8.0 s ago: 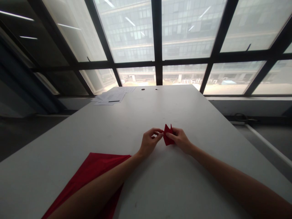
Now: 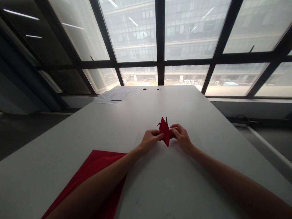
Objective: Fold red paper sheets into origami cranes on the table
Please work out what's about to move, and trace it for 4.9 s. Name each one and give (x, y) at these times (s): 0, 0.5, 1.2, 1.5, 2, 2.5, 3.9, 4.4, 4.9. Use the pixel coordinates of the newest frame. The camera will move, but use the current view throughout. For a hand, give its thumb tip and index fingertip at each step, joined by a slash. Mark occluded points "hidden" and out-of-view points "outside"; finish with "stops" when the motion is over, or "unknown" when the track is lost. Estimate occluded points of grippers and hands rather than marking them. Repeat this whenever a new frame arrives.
right hand: (171, 128)/(171, 129) (167, 132)/(167, 136) (167, 134)/(167, 136) (168, 134)/(167, 137) (169, 132)/(168, 137) (168, 132)/(168, 134) (167, 133)/(168, 128) (167, 132)/(166, 134) (167, 133)/(166, 134)

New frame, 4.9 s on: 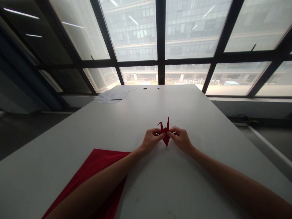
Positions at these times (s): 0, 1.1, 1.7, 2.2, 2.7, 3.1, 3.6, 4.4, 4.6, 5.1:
red origami crane: (166, 133) (167, 134) (167, 133) (167, 133) (166, 134) (167, 133) (168, 132) (168, 135) (169, 133) (167, 111)
left hand: (167, 133)/(166, 133) (166, 132)/(166, 134) (165, 130)/(166, 131) (165, 130)/(165, 131) (167, 134)/(167, 133) (165, 131)/(166, 132) (163, 129)/(165, 126) (158, 134)/(160, 122) (155, 132)/(156, 122) (156, 132)/(157, 125)
right hand: (168, 132)/(167, 133) (169, 132)/(168, 134) (170, 130)/(170, 133) (170, 129)/(170, 132) (167, 133)/(166, 134) (169, 132)/(169, 134) (172, 127)/(172, 127) (171, 130)/(170, 130) (172, 127)/(171, 127) (168, 107)/(168, 107)

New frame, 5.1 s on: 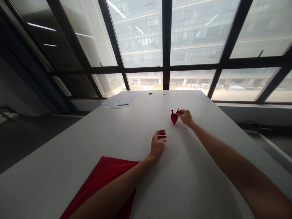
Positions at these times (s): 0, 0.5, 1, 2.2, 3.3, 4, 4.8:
red square paper sheet: (104, 187) (104, 187) (104, 187) (116, 185) (195, 157) stops
left hand: (164, 140)/(165, 132) (164, 139)/(165, 132) (161, 119)/(162, 115) (101, 178)/(106, 165) (190, 160)/(190, 141) (189, 159)/(185, 138) (189, 158)/(186, 139)
right hand: (175, 113)/(175, 113) (178, 115)/(177, 112) (164, 145)/(161, 144) (148, 145)/(150, 144) (189, 151)/(185, 138) (194, 147)/(193, 134) (194, 147)/(193, 135)

